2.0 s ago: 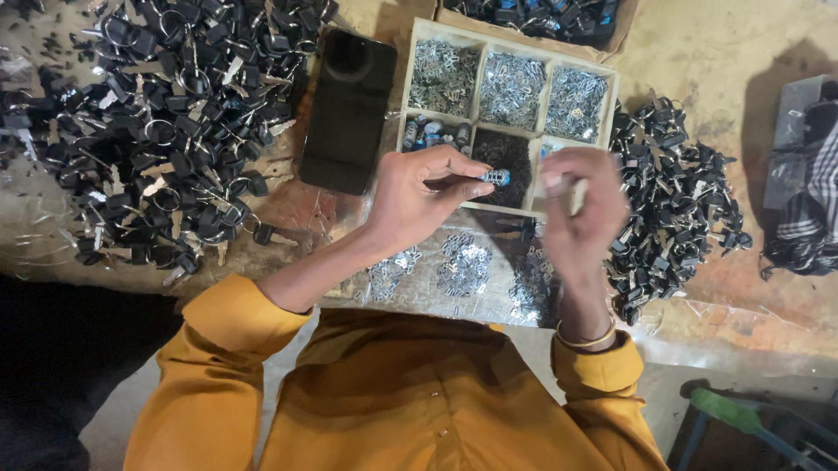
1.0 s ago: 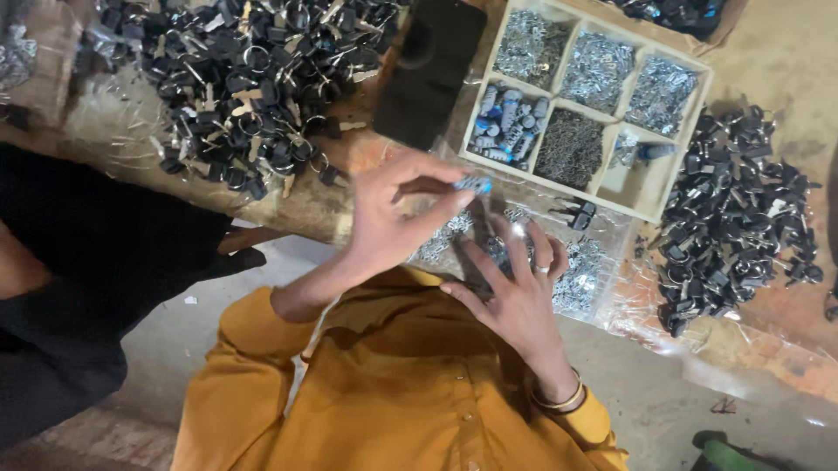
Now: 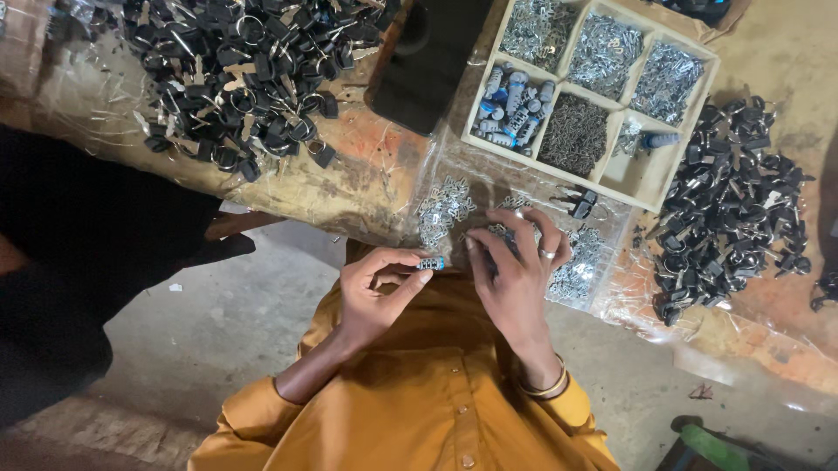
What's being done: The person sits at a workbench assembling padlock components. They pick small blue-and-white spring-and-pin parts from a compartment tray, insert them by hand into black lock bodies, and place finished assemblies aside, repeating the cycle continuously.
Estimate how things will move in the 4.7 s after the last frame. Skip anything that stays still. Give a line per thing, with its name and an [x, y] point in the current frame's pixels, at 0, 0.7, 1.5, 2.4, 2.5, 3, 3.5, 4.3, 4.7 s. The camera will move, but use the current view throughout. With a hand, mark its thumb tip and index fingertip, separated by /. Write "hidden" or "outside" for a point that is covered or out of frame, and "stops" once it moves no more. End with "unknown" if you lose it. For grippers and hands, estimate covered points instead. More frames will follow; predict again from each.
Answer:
blue-capped metal lock cylinder: [431, 263] [444, 263] [449, 264] [447, 256] [454, 259] [475, 274] [484, 289] [475, 269] [474, 271]
left hand: [423, 275]/[416, 261] [437, 273]/[435, 256] [435, 275]/[438, 258] [439, 270]/[439, 252] [445, 273]/[445, 254] [464, 289]/[467, 276] [472, 301]/[476, 285] [468, 280]/[466, 264] [459, 283]/[463, 266]
right hand: [471, 244]/[474, 237] [471, 283]/[476, 276] [456, 277]/[456, 261] [472, 285]/[468, 277] [476, 281]/[478, 274] [481, 289]/[493, 284] [532, 291]/[553, 272] [502, 290]/[505, 285] [480, 282]/[500, 270]

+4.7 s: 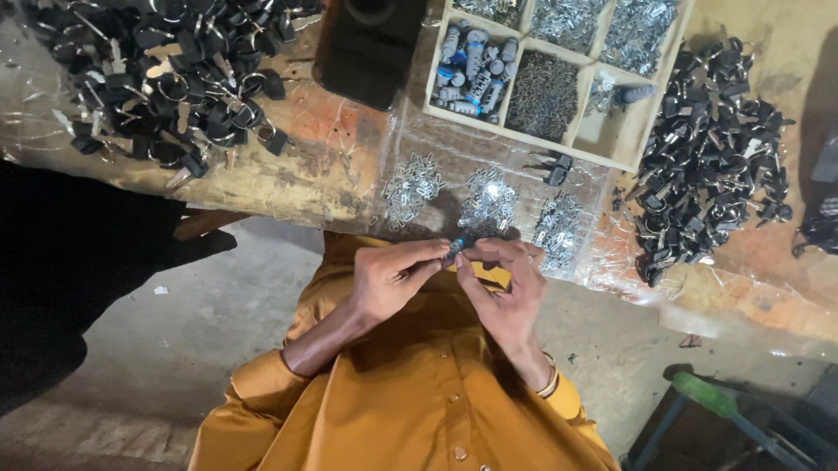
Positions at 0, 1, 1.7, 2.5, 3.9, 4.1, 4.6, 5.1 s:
blue-capped metal lock cylinder: [454, 249] [448, 250] [458, 256] [460, 251] [463, 251] [464, 253] [469, 252] [468, 275]
pair of black-headed keys: [557, 169] [557, 169] [557, 169] [557, 169] [557, 169] [557, 169] [557, 169] [545, 203]
left hand: [440, 263]/[442, 245] [436, 266]/[435, 246] [446, 270]/[446, 252] [451, 267]/[448, 247] [456, 267]/[453, 248] [455, 269]/[452, 249] [450, 269]/[453, 257] [463, 281]/[468, 266]
right hand: [462, 260]/[482, 245] [467, 256]/[466, 244] [468, 271]/[491, 260] [493, 262]/[494, 252] [487, 274]/[493, 268] [479, 272]/[484, 263] [470, 269]/[490, 254] [531, 212]/[543, 191]

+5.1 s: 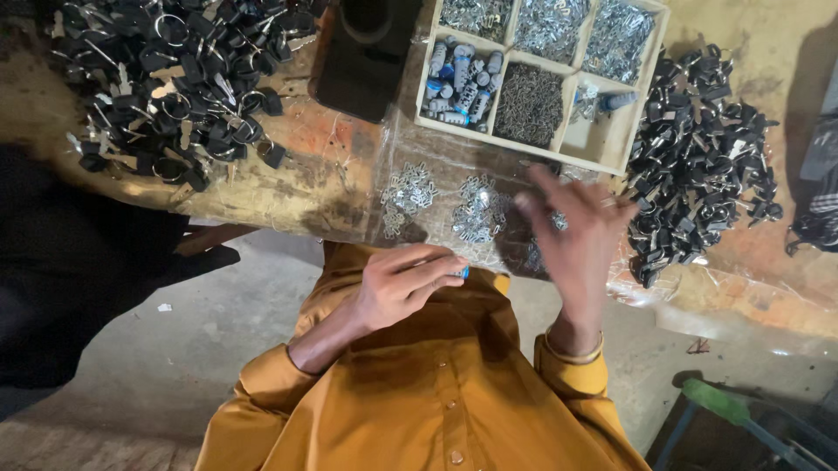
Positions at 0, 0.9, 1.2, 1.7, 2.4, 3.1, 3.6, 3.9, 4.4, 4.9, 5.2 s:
blue-capped metal lock cylinder: [618, 99] [618, 99] [618, 99] [618, 99] [618, 99] [604, 96] [592, 93] [584, 91] [516, 92] [518, 51] [526, 39]
pair of black-headed keys: [535, 204] [520, 262] [511, 270] hidden hidden hidden hidden hidden hidden hidden hidden
pair of black-headed keys: hidden hidden hidden hidden hidden [637, 207] [639, 195] [563, 185] [542, 161] [542, 161] hidden
left hand: [455, 278]/[459, 262] [469, 268]/[471, 253] [464, 275]/[460, 259] [447, 268]/[435, 263] [473, 241]/[475, 228] [629, 107]/[647, 96] [618, 100]/[638, 87] [584, 108]/[590, 87] [508, 107]/[518, 78] [505, 66]/[516, 37] [514, 53]/[522, 25]
right hand: [519, 210]/[530, 189] [507, 266]/[511, 248] [482, 274]/[484, 253] outside [672, 162]/[676, 151] [648, 214]/[656, 201] [654, 197]/[665, 214] [563, 193]/[585, 182] [544, 133]/[557, 122] [542, 58]/[552, 50] [549, 45]/[552, 31]

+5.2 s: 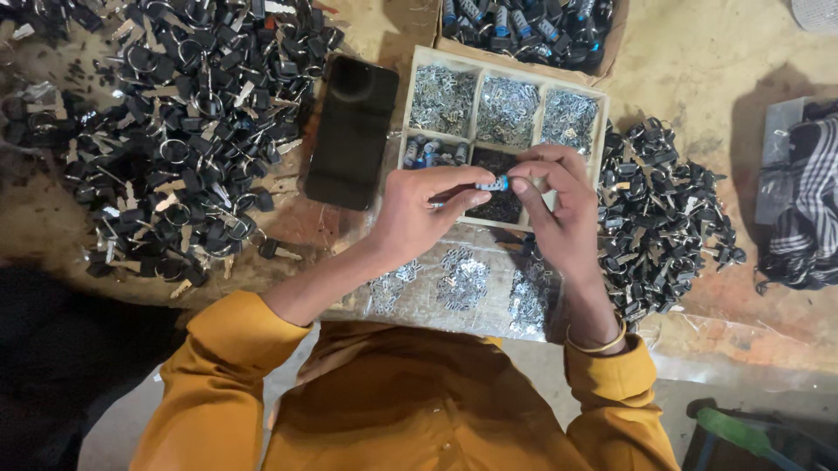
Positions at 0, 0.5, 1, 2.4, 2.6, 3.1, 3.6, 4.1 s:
right hand: [513, 184]/[514, 174] [506, 188]/[505, 178] [508, 188]/[508, 169] [508, 192]/[539, 160] [507, 193]/[539, 159] [498, 196]/[533, 155] [500, 197]/[500, 186] [499, 199]/[497, 189]

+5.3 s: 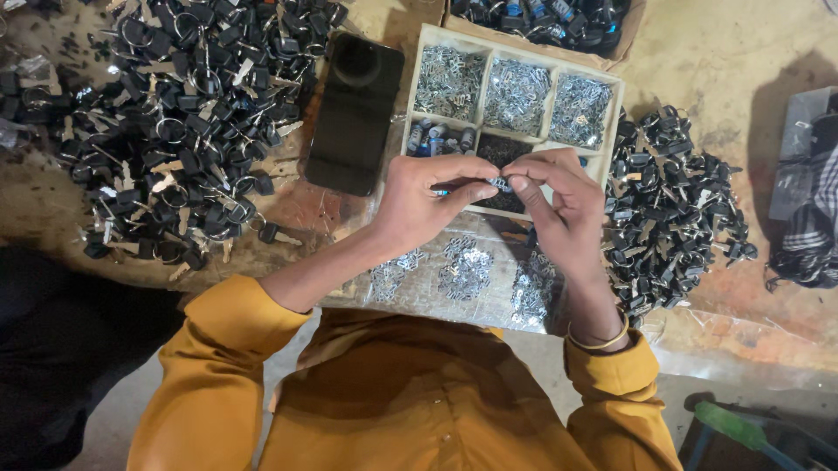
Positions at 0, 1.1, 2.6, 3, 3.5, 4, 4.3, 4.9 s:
blue-capped metal lock cylinder: [499, 183] [497, 183] [497, 183] [494, 194] [428, 328] [425, 354] [430, 344] [421, 345]
pair of black-headed keys: hidden hidden hidden [529, 244] [524, 260] stops
left hand: [488, 189]/[493, 172] [487, 192]/[490, 176] [485, 191]/[490, 175] [480, 204]/[483, 186] [416, 336]/[413, 322] [417, 364]/[415, 347] [420, 358]/[418, 341] [411, 360]/[410, 346]
right hand: [513, 183]/[509, 168] [513, 182]/[509, 171] [521, 192]/[506, 167] [536, 255]/[540, 246] [473, 352]/[497, 343] [473, 366]/[480, 356] [473, 366]/[472, 362] [436, 357]/[437, 347]

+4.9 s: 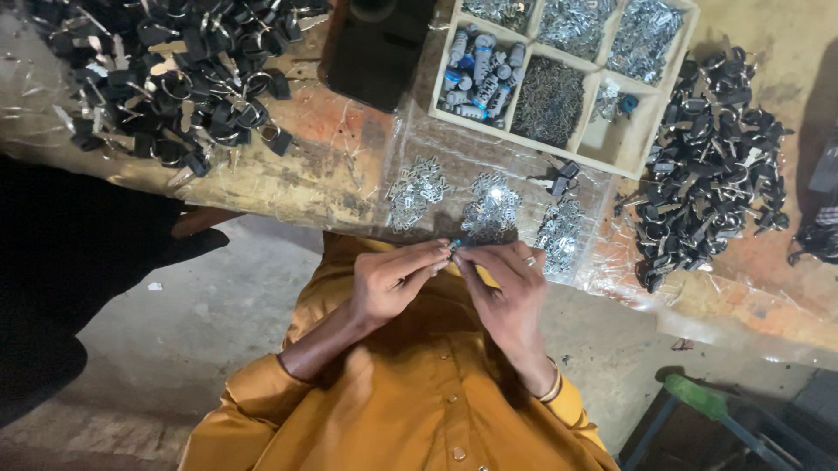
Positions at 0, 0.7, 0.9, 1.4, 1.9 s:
blue-capped metal lock cylinder: [452, 247] [429, 247] [458, 255] [474, 257] [469, 256]
left hand: [438, 263]/[441, 246] [418, 263]/[419, 244] [443, 268]/[447, 247] [456, 274]/[463, 258] [454, 268]/[458, 251]
right hand: [465, 263]/[468, 251] [451, 281]/[450, 273] [483, 270]/[480, 260] [482, 273]/[491, 265] [512, 277]/[545, 248]

